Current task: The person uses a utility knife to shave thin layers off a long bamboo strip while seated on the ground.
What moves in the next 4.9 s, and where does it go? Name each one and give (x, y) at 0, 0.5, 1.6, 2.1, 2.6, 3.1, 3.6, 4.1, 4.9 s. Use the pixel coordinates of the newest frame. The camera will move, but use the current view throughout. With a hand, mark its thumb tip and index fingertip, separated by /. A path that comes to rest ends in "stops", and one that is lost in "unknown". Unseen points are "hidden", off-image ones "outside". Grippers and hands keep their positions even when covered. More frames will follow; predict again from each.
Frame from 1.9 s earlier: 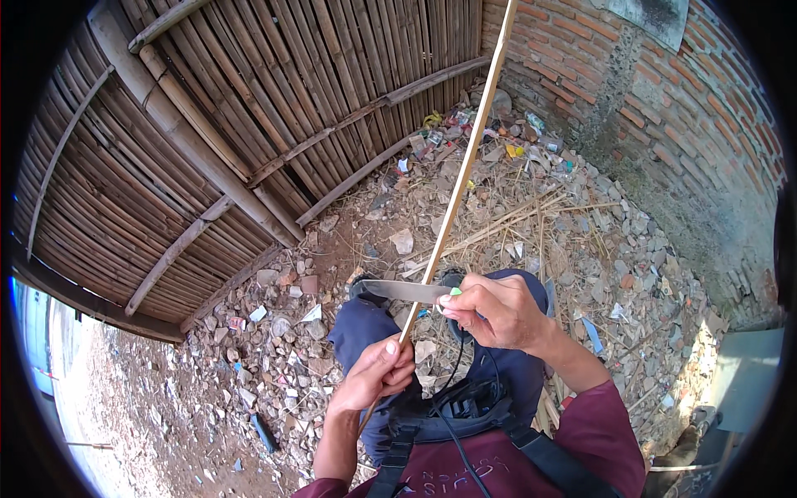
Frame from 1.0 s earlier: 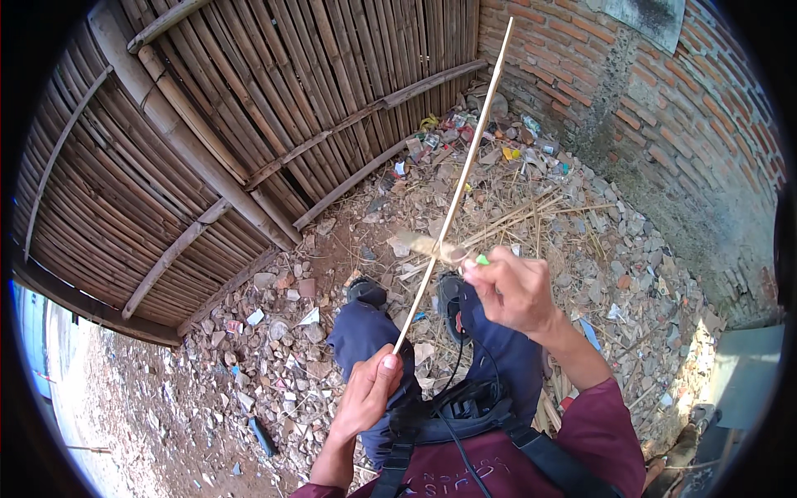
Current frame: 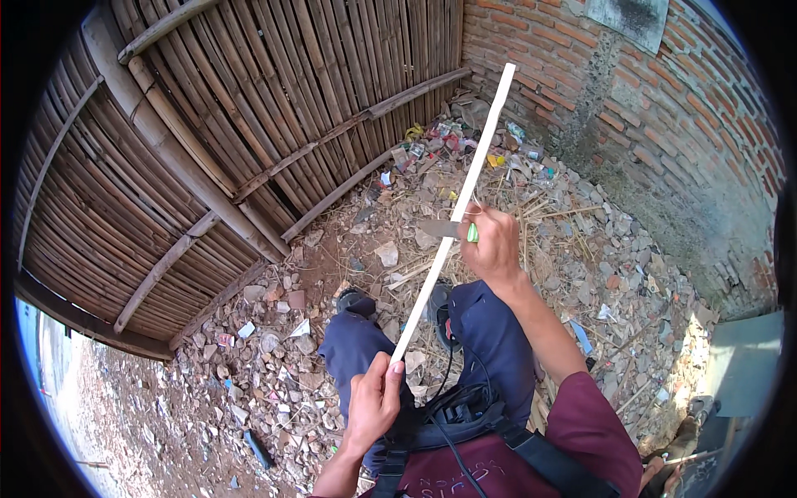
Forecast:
long bamboo strip: (441, 255) (440, 256) (409, 262) (416, 259) (407, 259) (421, 249) (438, 240) (422, 233) (454, 227)
knife with green handle: (457, 230) (468, 202) (493, 172) (532, 198) (531, 218) (530, 240) (529, 261) (444, 281) (440, 304)
left hand: (398, 363)/(392, 379) (399, 365)/(391, 387) (373, 367)/(373, 379) (379, 370)/(382, 378) (380, 370)/(382, 378) (385, 357)/(387, 366) (393, 342)/(396, 361) (394, 335)/(397, 361) (419, 334)/(419, 343)
right hand: (468, 226)/(465, 222) (473, 186)/(472, 188) (498, 176)/(494, 171) (524, 195)/(522, 203) (539, 274)/(549, 269) (546, 350)/(549, 350) (530, 272)/(519, 262) (450, 288)/(441, 275) (441, 292)/(433, 281)

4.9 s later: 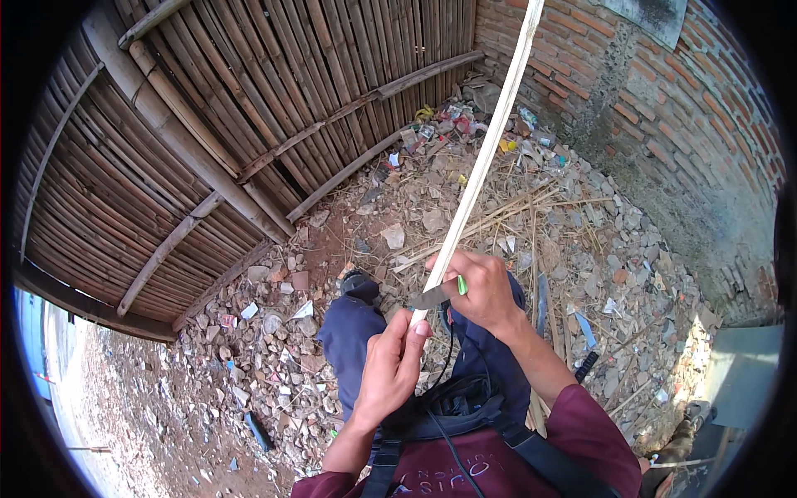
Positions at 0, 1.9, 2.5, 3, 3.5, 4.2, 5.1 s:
long bamboo strip: (463, 212) (484, 214) (463, 243) (435, 240) (441, 248) (353, 246) (402, 228)
knife with green handle: (446, 291) (475, 253) (512, 163) (482, 153) (491, 139) (540, 197) (458, 200)
left hand: (422, 323)/(422, 332) (425, 344)/(418, 361) (407, 362)/(401, 380) (385, 361)/(380, 380) (398, 372)/(392, 389) (329, 309)/(326, 326) (377, 247)/(370, 249)
right hand: (447, 279)/(439, 267) (471, 231)/(477, 231) (506, 159)/(502, 158) (477, 151)/(475, 144) (494, 130)/(488, 132) (532, 208)/(522, 205) (457, 197)/(451, 178)

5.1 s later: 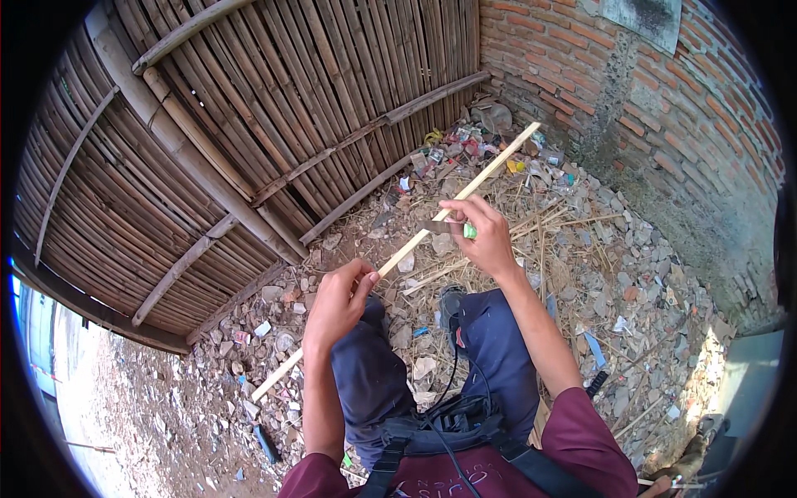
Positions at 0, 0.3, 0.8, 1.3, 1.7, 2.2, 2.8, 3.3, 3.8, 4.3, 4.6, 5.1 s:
long bamboo strip: (398, 256) (401, 248) (418, 235) (432, 224) (432, 222) (434, 215) (421, 218) (424, 220) (425, 242) (414, 264) (397, 265) (398, 271)
knife with green handle: (453, 228) (458, 219) (426, 251) (424, 261) (427, 264) (439, 236) (421, 260) (424, 260) (448, 219) (471, 165) (450, 168) (444, 167)
left hand: (374, 274)/(369, 276) (379, 273)/(391, 287) (395, 278)/(407, 290) (414, 284)/(416, 289) (415, 283)/(406, 289) (414, 295)/(408, 298) (404, 296)/(406, 303) (406, 304)/(403, 307) (401, 325)/(398, 327) (381, 363)/(378, 364) (371, 361)/(369, 364) (372, 366)/(369, 370)
right hand: (452, 225)/(446, 207) (457, 219)/(459, 194) (433, 245)/(430, 239) (426, 253)/(429, 248) (426, 253)/(432, 252) (441, 227)/(439, 231) (422, 247)/(424, 249) (425, 240)/(430, 244) (441, 213)/(442, 218) (473, 164)/(470, 162) (455, 164)/(458, 169) (452, 151)/(460, 161)

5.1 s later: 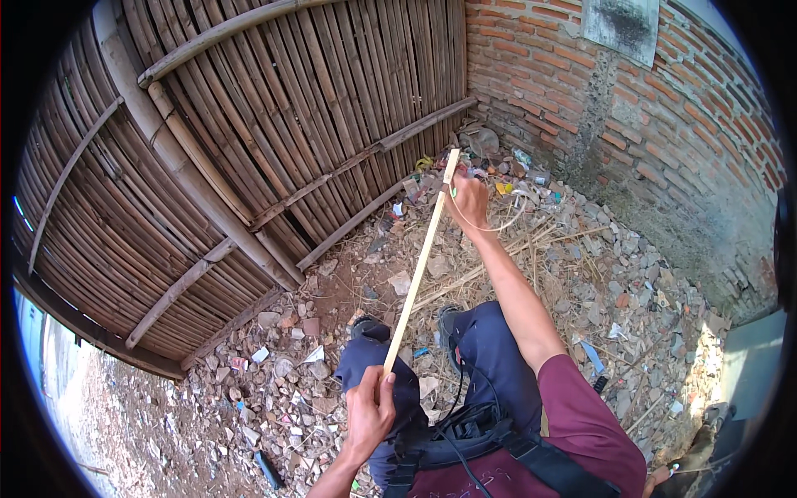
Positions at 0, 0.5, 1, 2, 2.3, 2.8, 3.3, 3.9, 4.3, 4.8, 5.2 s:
long bamboo strip: (415, 286) (331, 305) (393, 257) (461, 240) (474, 236) (489, 234) (494, 234) (483, 233) (478, 258) (466, 249) (471, 255)
knife with green handle: (450, 189) (495, 212) (539, 237) (456, 290) (460, 292) (467, 298) (475, 295) (472, 287) (504, 228) (469, 278) (470, 280)
left hand: (392, 378)/(389, 383) (327, 385)/(325, 388) (359, 307)/(376, 323) (429, 325)/(432, 338) (441, 325)/(441, 335) (447, 337)/(444, 345) (449, 346)/(446, 352) (438, 352)/(436, 359) (434, 366)/(431, 375) (426, 360)/(425, 370) (431, 368)/(428, 375)
right hand: (457, 174)/(464, 183) (521, 270)/(519, 275) (520, 234)/(506, 234) (458, 279)/(451, 270) (459, 279)/(461, 278) (468, 279)/(470, 277) (471, 270)/(477, 273) (468, 258)/(475, 259) (502, 217)/(503, 224) (470, 267)/(469, 266) (468, 264)/(469, 260)

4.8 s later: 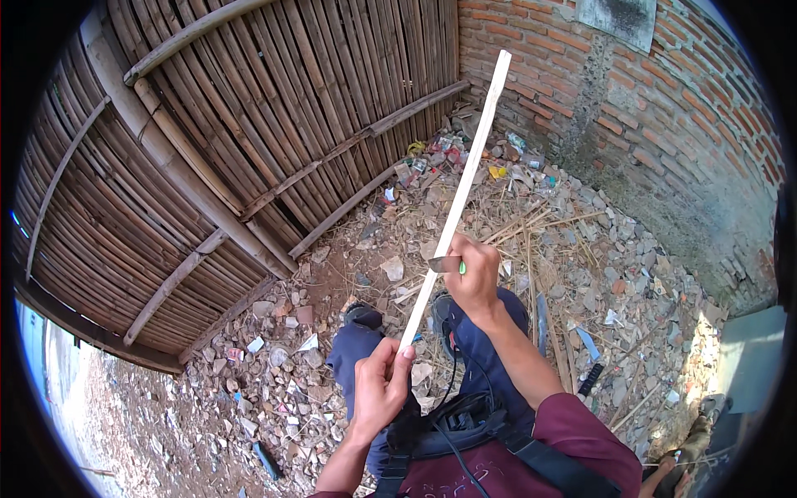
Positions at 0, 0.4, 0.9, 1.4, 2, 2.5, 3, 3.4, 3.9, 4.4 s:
long bamboo strip: (447, 234) (453, 240) (453, 242) (443, 270) (456, 276) (397, 285) (430, 282) (410, 302) (392, 314) (411, 317)
knife with green handle: (451, 264) (453, 266) (459, 252) (493, 177) (513, 163) (526, 220) (521, 194) (482, 227) (457, 259) (429, 298)
left hand: (409, 349)/(408, 359) (413, 357)/(411, 365) (412, 367)/(408, 375) (397, 394)/(392, 405) (401, 402)/(395, 411) (359, 386)/(358, 400) (373, 384)/(365, 394) (383, 364)/(366, 333) (384, 337)/(390, 347) (405, 333)/(408, 337)
right hand: (452, 252)/(451, 251) (450, 250)/(451, 245) (458, 230)/(460, 229) (497, 170)/(492, 172) (510, 152)/(504, 153) (527, 225)/(526, 228) (502, 182)/(479, 184) (451, 226)/(435, 230) (445, 261)/(430, 250) (431, 286)/(435, 278)

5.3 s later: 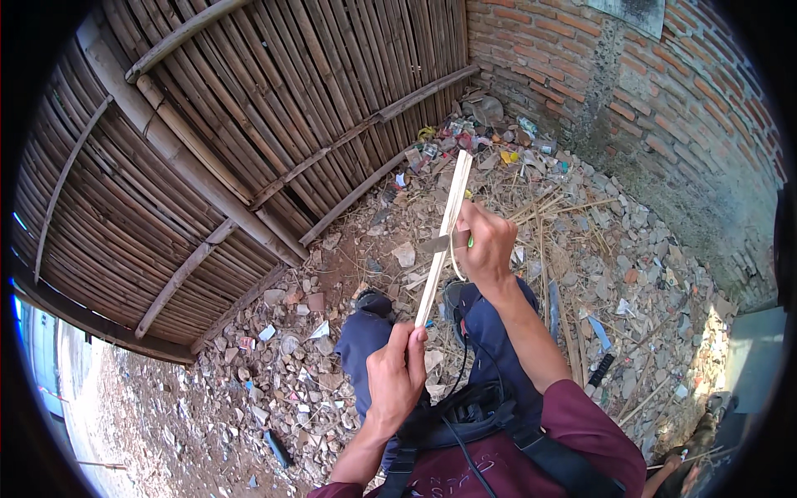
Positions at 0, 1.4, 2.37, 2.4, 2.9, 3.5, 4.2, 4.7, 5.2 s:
long bamboo strip: (425, 306) (379, 346) (405, 314) (406, 314) (418, 321) (433, 351) (413, 320) (422, 317) (404, 293)
knife with green handle: (456, 240) (519, 160) (487, 225) (490, 226) (461, 248) (547, 160) (510, 208) (542, 189) (432, 289)
left hand: (417, 329)/(416, 331) (377, 360)/(383, 369) (404, 341)/(416, 342) (403, 340)/(415, 341) (412, 347)/(419, 342) (414, 375)/(421, 368) (409, 346)/(404, 325) (401, 361)/(402, 358) (393, 333)/(403, 340)
right hand: (452, 229)/(458, 228) (520, 158)/(520, 158) (455, 229)/(438, 221) (457, 232)/(439, 224) (463, 232)/(465, 231) (542, 162)/(537, 167) (478, 209)/(462, 215) (513, 180)/(492, 183) (444, 301)/(449, 280)

